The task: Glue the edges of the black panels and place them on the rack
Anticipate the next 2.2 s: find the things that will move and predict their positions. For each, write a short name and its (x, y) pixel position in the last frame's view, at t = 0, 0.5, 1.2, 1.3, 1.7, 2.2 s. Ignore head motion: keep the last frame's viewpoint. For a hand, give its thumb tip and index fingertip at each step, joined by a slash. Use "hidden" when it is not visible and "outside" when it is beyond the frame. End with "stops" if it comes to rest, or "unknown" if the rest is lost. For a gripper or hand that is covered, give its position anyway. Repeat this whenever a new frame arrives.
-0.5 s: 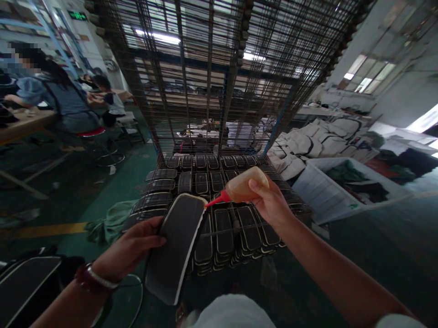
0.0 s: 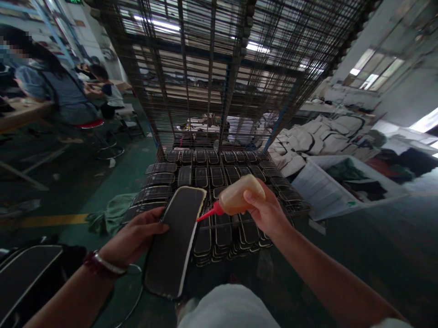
glue squeeze bottle with red nozzle: (239, 197) (232, 216) (228, 224) (223, 228) (220, 191) (222, 204)
black panel with white edging: (175, 241) (174, 239) (166, 228) (166, 227) (183, 232) (182, 235)
left hand: (175, 228)/(177, 218) (177, 223)/(180, 214) (163, 213)/(162, 209) (162, 214)/(161, 209) (178, 226)/(178, 216) (175, 227)/(179, 215)
right hand: (245, 192)/(244, 185) (238, 217)/(236, 196) (233, 229)/(233, 202) (229, 222)/(227, 210) (224, 186)/(228, 182) (225, 202)/(226, 186)

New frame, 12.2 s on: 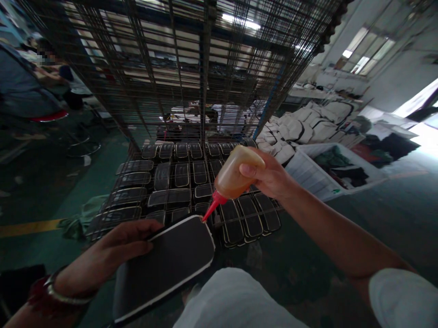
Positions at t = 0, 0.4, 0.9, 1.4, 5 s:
black panel with white edging: (166, 265) (163, 259) (165, 240) (162, 245) (149, 229)
left hand: (161, 242)/(160, 228) (157, 238)/(160, 229) (154, 231)/(154, 219) (158, 232)/(154, 219) (142, 249)/(152, 229)
right hand: (240, 168)/(235, 161) (245, 173)/(239, 164) (247, 164)/(245, 166) (238, 172)/(239, 172) unknown

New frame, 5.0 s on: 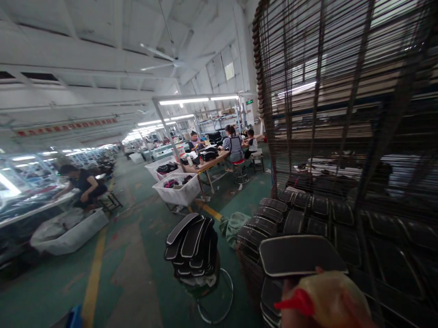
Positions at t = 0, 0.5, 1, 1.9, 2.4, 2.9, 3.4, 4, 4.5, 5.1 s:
glue squeeze bottle with red nozzle: hidden hidden (381, 296) outside (427, 267) (403, 284) (386, 304) (363, 302) (342, 245) (342, 246)
black panel with white edging: (301, 255) (301, 287) (299, 266) (302, 279) (302, 277) (299, 274) (292, 267) (281, 247) (297, 265) (285, 257)
left hand: (297, 267)/(302, 257) (266, 241)/(275, 254) (300, 262)/(298, 249) (297, 269)/(303, 257) (302, 267)/(303, 254) (302, 262)/(300, 249) (295, 255)/(296, 244) (276, 239)/(275, 232) (291, 255)/(293, 244) (283, 245)/(287, 237)

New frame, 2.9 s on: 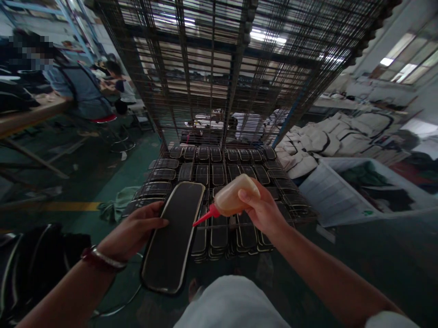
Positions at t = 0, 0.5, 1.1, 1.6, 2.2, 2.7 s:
glue squeeze bottle with red nozzle: (234, 197) (227, 217) (217, 224) (206, 187) (206, 188) (297, 216)
black panel with white edging: (174, 236) (169, 232) (159, 218) (176, 225) (164, 225) hidden
left hand: (174, 224)/(176, 210) (170, 220)/(172, 206) (153, 212)/(149, 205) (170, 219)/(171, 207) (160, 215)/(165, 203) unknown
right hand: (239, 192)/(238, 185) (232, 218)/(231, 197) (220, 224)/(223, 205) (206, 185)/(215, 178) (205, 193)/(215, 176) (304, 213)/(300, 208)

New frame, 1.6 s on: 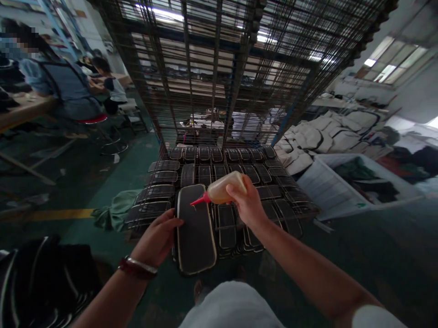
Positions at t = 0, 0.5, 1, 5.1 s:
glue squeeze bottle with red nozzle: (224, 189) (225, 190) (309, 212) hidden
black panel with white edging: (195, 229) (183, 229) hidden hidden
left hand: (188, 223)/(188, 211) (178, 219)/(180, 207) unknown
right hand: (227, 186)/(232, 179) (226, 194)/(232, 177) (316, 210)/(310, 205) unknown

